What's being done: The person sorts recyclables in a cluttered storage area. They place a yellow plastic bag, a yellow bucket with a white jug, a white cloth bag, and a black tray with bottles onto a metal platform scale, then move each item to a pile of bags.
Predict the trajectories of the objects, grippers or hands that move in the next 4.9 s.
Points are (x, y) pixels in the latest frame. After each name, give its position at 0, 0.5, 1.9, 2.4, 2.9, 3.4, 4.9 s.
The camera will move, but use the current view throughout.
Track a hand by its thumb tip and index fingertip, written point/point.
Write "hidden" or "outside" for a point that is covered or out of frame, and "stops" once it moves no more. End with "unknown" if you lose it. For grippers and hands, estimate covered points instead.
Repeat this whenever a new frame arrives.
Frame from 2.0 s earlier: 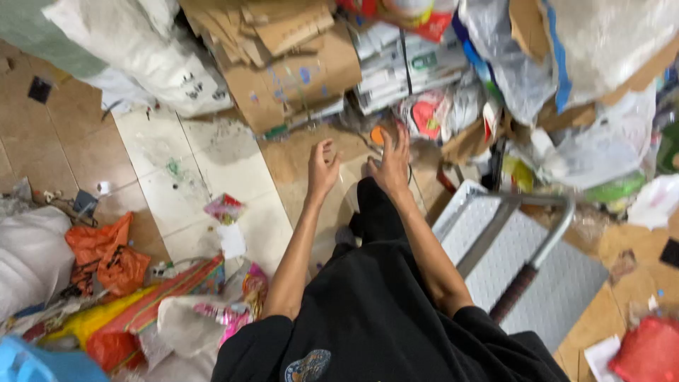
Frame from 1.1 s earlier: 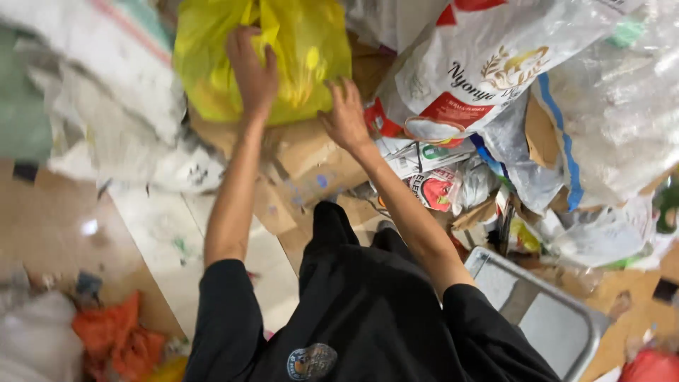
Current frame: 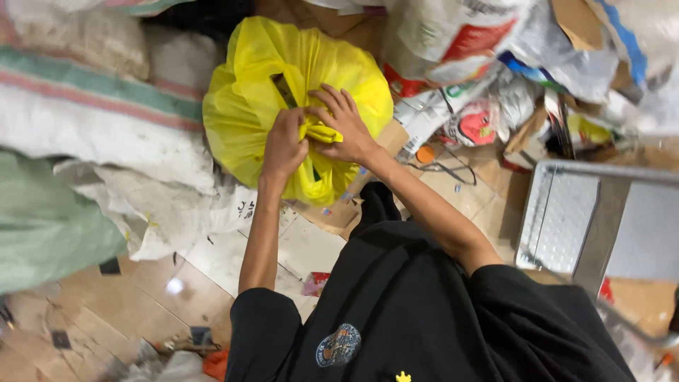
yellow plastic bag: (297, 108) (468, 173) (670, 236) (644, 224) (630, 241) stops
metal platform trolley: (605, 228) (605, 228) (605, 228) (605, 228) (671, 262) (666, 285) (501, 305)
left hand: (302, 136)/(303, 112) (493, 216)/(508, 201) outside (675, 235)/outside (663, 252)/(661, 239) (642, 288)/(641, 281) (451, 321)/(453, 316)
right hand: (316, 145)/(308, 108) (500, 242)/(533, 211) outside (669, 254)/outside (653, 301)/(651, 296) (636, 339)/(638, 340) outside

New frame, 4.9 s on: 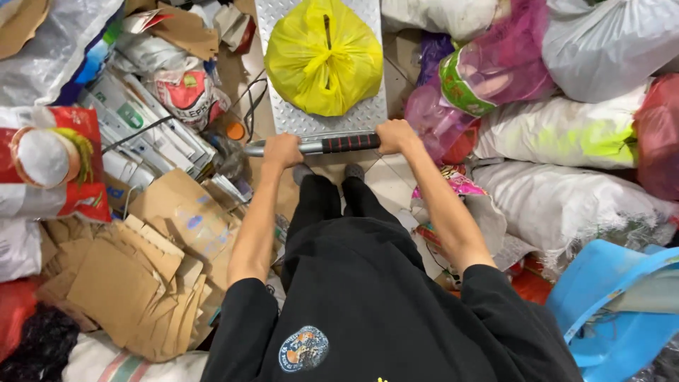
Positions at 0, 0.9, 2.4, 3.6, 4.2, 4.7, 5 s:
metal platform trolley: (324, 80) (314, 172) (357, 332) outside outside outside outside
left hand: (296, 155)/(297, 150) (298, 238)/(298, 231) (337, 367)/(336, 358) outside outside outside outside
right hand: (383, 143)/(385, 137) (371, 245)/(376, 238) (400, 365)/(400, 356) outside outside outside outside

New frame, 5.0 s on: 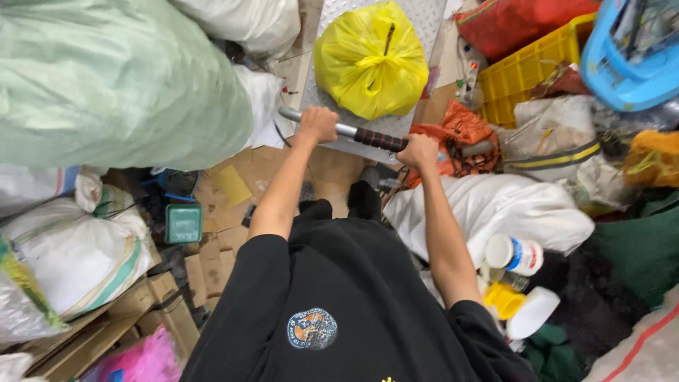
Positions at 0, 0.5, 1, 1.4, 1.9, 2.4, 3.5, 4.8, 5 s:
metal platform trolley: (366, 85) (335, 144) (344, 175) (351, 210) (328, 254) (306, 299) (293, 366) outside outside
left hand: (329, 129)/(330, 124) (301, 170)/(302, 165) (273, 211)/(278, 200) (280, 259)/(282, 247) (278, 292)/(278, 282) (261, 323)/(263, 316) outside outside outside
right hand: (402, 151)/(402, 141) (367, 199)/(371, 189) (335, 240)/(344, 232) (340, 277)/(346, 271) (339, 313)/(343, 306) (323, 351)/(326, 341) outside outside outside

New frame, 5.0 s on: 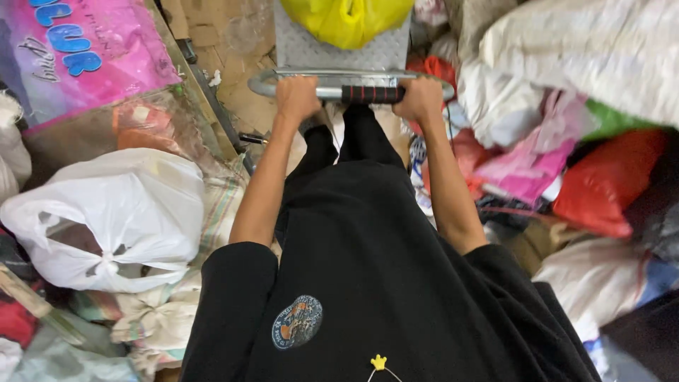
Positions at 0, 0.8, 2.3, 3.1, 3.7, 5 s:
yellow plastic bag: (346, 15) (346, 15) outside outside outside outside
metal platform trolley: (344, 53) (284, 65) outside stops
left hand: (313, 96)/(312, 88) (181, 80)/(185, 73) (310, 60)/(304, 62) outside outside outside
right hand: (397, 98)/(401, 89) (270, 131)/(275, 119) outside outside outside outside

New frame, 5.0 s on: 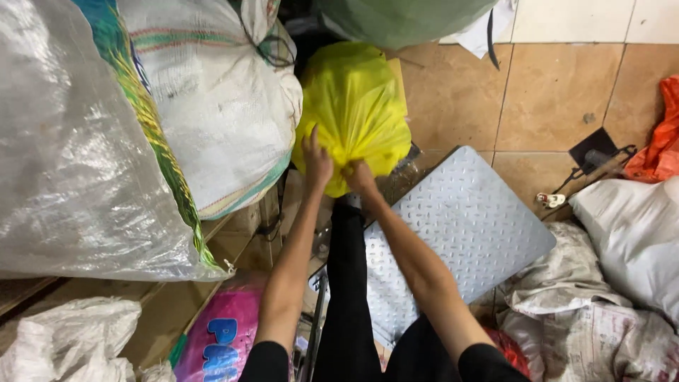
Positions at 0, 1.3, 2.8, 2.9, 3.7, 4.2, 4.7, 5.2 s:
yellow plastic bag: (351, 117) (328, 91) stops
yellow-rimmed white sack with white jug: outside outside outside outside outside (516, 374) (436, 343) (379, 301)
left hand: (326, 142)/(314, 123) outside outside outside outside outside outside outside
right hand: (341, 170)/(347, 166) outside outside outside outside outside outside outside

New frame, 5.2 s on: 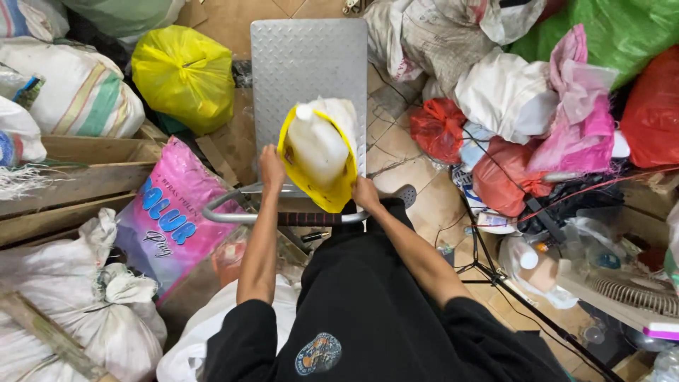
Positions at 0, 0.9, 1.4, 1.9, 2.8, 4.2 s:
metal platform trolley: (308, 119) (308, 119) (308, 121) (319, 101) (329, 115) (314, 88)
yellow-rimmed white sack with white jug: (319, 154) (304, 165) (307, 157) (312, 135) (355, 122) (327, 95)
left hand: (280, 149)/(279, 149) (260, 157)/(256, 154) (271, 159)/(270, 137) (268, 165)/(265, 152) (359, 161)/(348, 165) (327, 172)/(323, 150)
right hand: (355, 182)/(357, 182) (331, 201)/(336, 200) (315, 228)/(337, 219) (370, 193)/(389, 182) (389, 186)/(393, 170) (357, 161)/(355, 141)

